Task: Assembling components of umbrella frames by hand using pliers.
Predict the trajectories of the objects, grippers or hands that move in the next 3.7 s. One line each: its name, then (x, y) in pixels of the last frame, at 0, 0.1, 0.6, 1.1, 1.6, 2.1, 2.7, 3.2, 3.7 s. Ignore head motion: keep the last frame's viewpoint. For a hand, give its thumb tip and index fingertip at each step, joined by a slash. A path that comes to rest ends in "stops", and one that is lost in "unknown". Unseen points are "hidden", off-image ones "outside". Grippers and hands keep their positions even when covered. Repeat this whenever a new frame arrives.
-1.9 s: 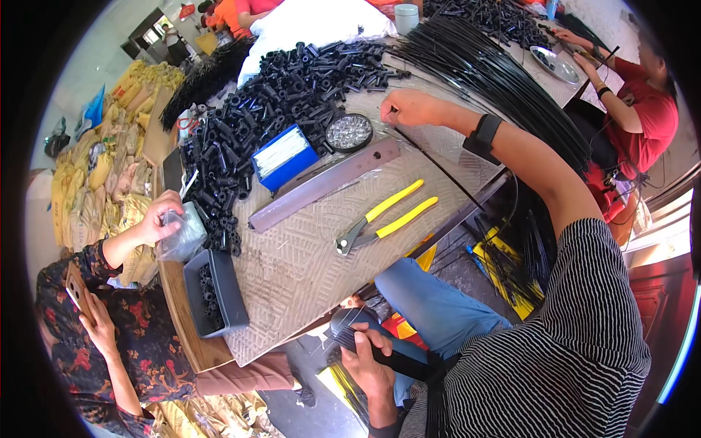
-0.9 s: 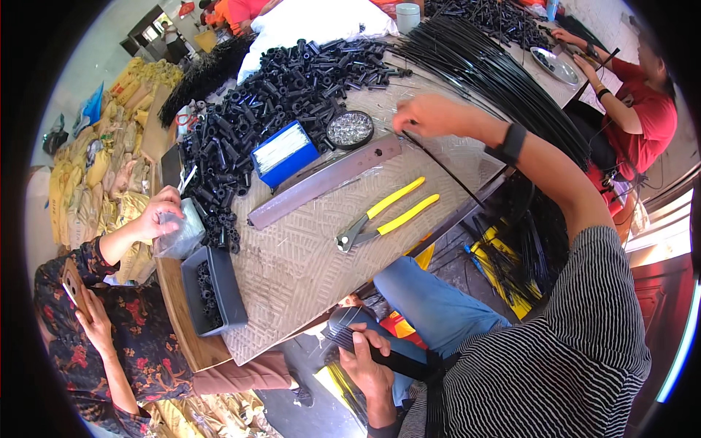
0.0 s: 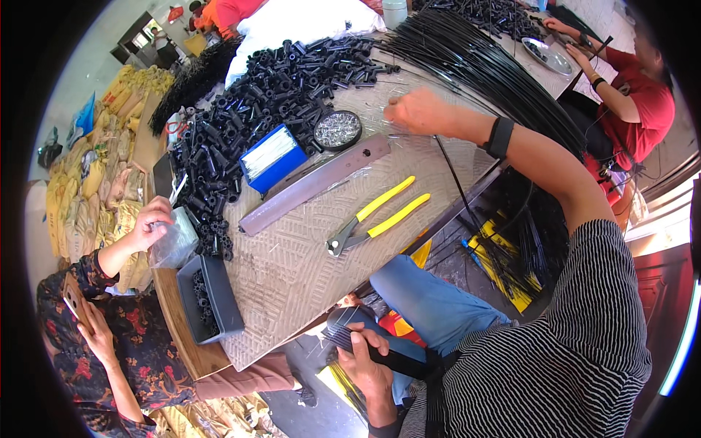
right hand: (398, 123)/(401, 120) (402, 111)/(398, 109) (410, 112)/(382, 110) (418, 119)/(391, 118) (397, 117)/(394, 113) (360, 104)/(365, 101) (419, 113)/(392, 116) (404, 115)/(375, 121) (404, 89)/(403, 88)

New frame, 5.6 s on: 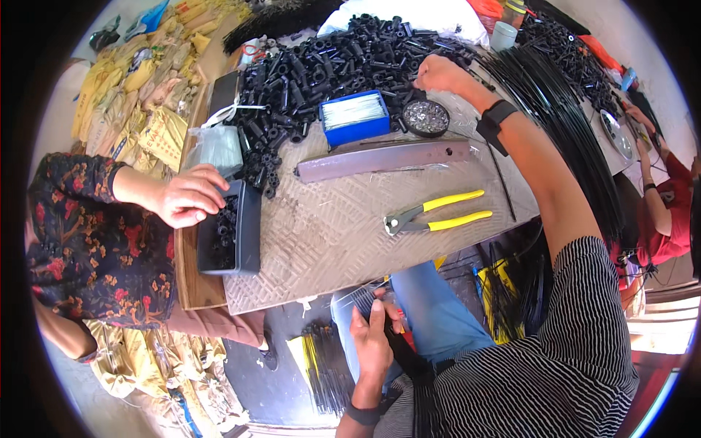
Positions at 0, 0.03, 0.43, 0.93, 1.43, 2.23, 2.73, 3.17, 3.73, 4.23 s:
bundle of black umbrella ribs: (403, 353) (404, 353) (410, 362) (413, 358) (415, 373) (422, 377) (418, 374) (417, 375) (417, 377) (406, 373)
black plastic umbrella runner: hidden hidden hidden (443, 260) (376, 312) (379, 326) (379, 328) (384, 338) (380, 346) (361, 332)
black plastic tube cap: hidden hidden hidden (488, 257) (407, 281) (393, 294) (384, 297) (384, 306) (387, 308) hidden
left hand: (376, 303)/(379, 293) (377, 303)/(379, 293) (361, 317)/(377, 310) (374, 316)/(390, 312) (390, 349)/(390, 340) (402, 355)/(381, 328) (397, 348)/(383, 330) (396, 350)/(379, 332) (395, 353)/(378, 337) (378, 349)/(365, 333)
right hand: (410, 83)/(427, 86) (411, 80)/(426, 83) (409, 87)/(422, 84) (450, 263)/(431, 242) (373, 308)/(362, 297) (362, 322)/(378, 312) (357, 324)/(381, 309) (358, 343)/(382, 323) (363, 345)/(380, 323) (401, 319)/(381, 314)

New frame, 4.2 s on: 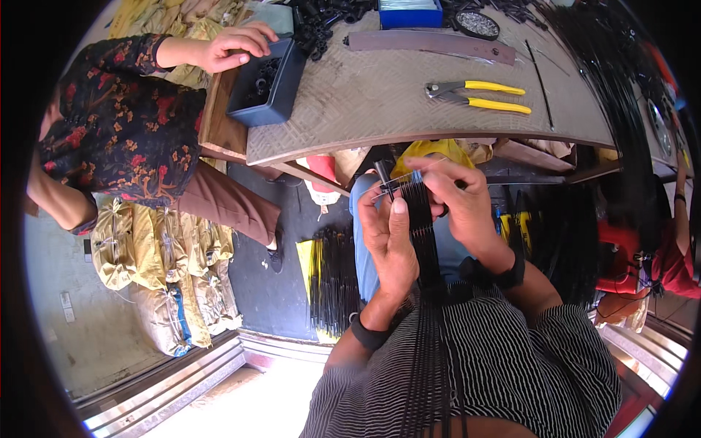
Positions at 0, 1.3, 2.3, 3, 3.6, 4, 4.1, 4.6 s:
black plastic tube cap: hidden (435, 199) (489, 135) (379, 138) (372, 145) (370, 149) (366, 149) (379, 144)
left hand: (400, 202)/(390, 183) (385, 201)/(384, 185) (398, 202)/(394, 175) (396, 200)/(395, 187) (394, 197)/(389, 183) (392, 204)/(386, 192) (386, 203)/(385, 190) (399, 201)/(393, 183)
right hand: (433, 169)/(413, 165) (401, 208)/(399, 202) (512, 99)/(478, 103) (378, 164)/(363, 138) (375, 169)/(361, 139) (382, 179)/(353, 141) (390, 188)/(359, 128) (381, 169)/(377, 136)

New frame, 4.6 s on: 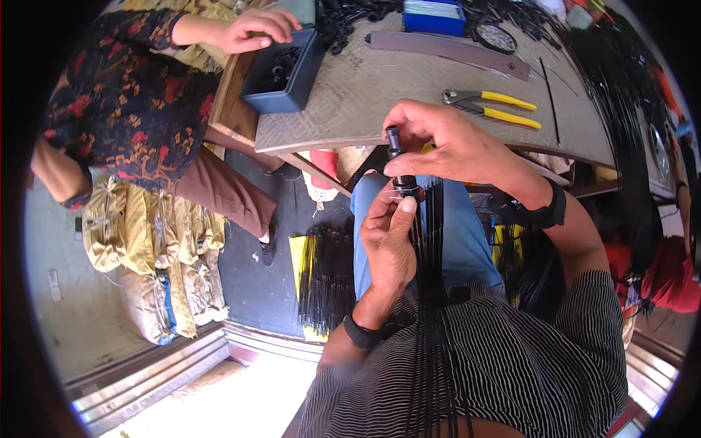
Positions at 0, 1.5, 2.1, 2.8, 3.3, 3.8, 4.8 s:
bundle of black umbrella ribs: (428, 250) (419, 254) (416, 259) (417, 255) (421, 257) (415, 256) (412, 261)
black plastic umbrella runner: (405, 182) (391, 185) (374, 186) (381, 190) (393, 190) (381, 190) (362, 202)
black plastic tube cap: (395, 145) (379, 144) (359, 155) (366, 153) (382, 152) (368, 153) (344, 169)
left hand: (409, 203)/(404, 185) (395, 204)/(393, 185) (375, 205)/(381, 189) (384, 211)/(384, 191) (391, 212)/(394, 194) (379, 211)/(382, 190) (365, 222)/(377, 187)
right hand: (395, 170)/(393, 137) (367, 172)/(384, 120) (390, 208)/(408, 178) (369, 177)/(361, 150) (384, 178)/(375, 155) (392, 194)/(386, 129) (389, 226)/(387, 222)

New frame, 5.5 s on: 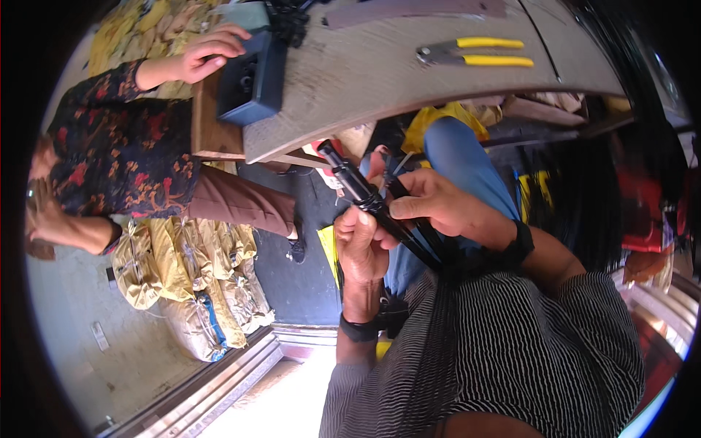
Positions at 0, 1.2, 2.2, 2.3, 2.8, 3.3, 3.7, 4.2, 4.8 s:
bundle of black umbrella ribs: (422, 243) (345, 243) (356, 236) (358, 235) (354, 241) (354, 245) (350, 243) (352, 244) (346, 245)
black plastic umbrella runner: (366, 195) (315, 219) (320, 210) (321, 210) (315, 223) (316, 225) (317, 232) (320, 232) (323, 243)
black plastic tube cap: (336, 160) (277, 212) (286, 199) (286, 200) (281, 219) (280, 219) (285, 230) (288, 230) (294, 241)
left hand: (356, 217)/(374, 186) (315, 235)/(303, 219) (326, 224)/(313, 210) (325, 227)/(314, 211) (315, 232)/(317, 217) (315, 235)/(318, 220) (317, 243)/(321, 219) (319, 245)/(316, 227) (319, 249)/(335, 227)
right hand: (391, 211)/(379, 214) (342, 227)/(347, 207) (347, 216)/(347, 203) (347, 219)/(345, 209) (342, 233)/(340, 215) (343, 235)/(344, 220) (345, 245)/(345, 227) (349, 242)/(353, 228) (353, 244)/(357, 229)

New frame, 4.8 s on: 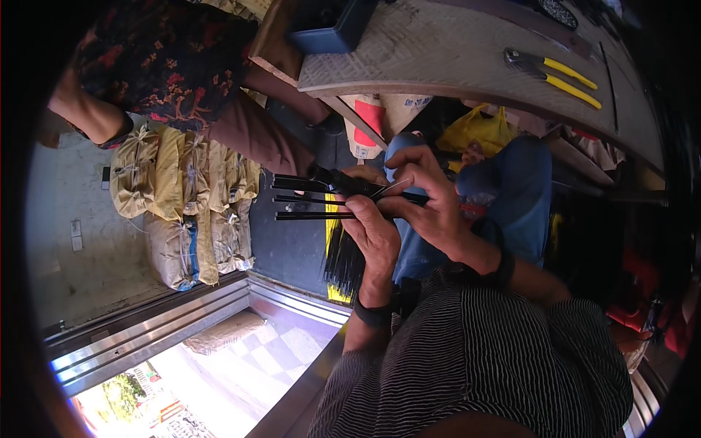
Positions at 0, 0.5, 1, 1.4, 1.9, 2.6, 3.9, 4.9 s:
bundle of black umbrella ribs: (378, 199) (379, 206) (396, 182) (399, 210) (419, 222) (399, 193) (397, 249) (364, 232)
yellow-handled pliers: (548, 72) (548, 72) (548, 69) (512, 141) (511, 166) (495, 187) (505, 228) (460, 157)
black plastic umbrella runner: (356, 188) (378, 196) (410, 175) (416, 205) (434, 217) (414, 191) (417, 235) (377, 217)
black plastic tube cap: (325, 176) (352, 189) (389, 161) (402, 200) (426, 216) (405, 181) (394, 239) (343, 221)
left hand: (351, 193)/(373, 177) (406, 210)/(393, 182) (435, 178)/(430, 166) (441, 203)/(430, 195) (450, 220)/(440, 200) (432, 194)/(420, 181) (452, 266)/(454, 215) (403, 213)/(366, 151)
right hand: (385, 201)/(394, 187) (398, 207)/(391, 179) (550, 82)/(560, 70) (526, 141)/(521, 126) (525, 141)/(515, 125) (499, 177)/(501, 168) (534, 252)/(502, 214) (472, 143)/(443, 114)

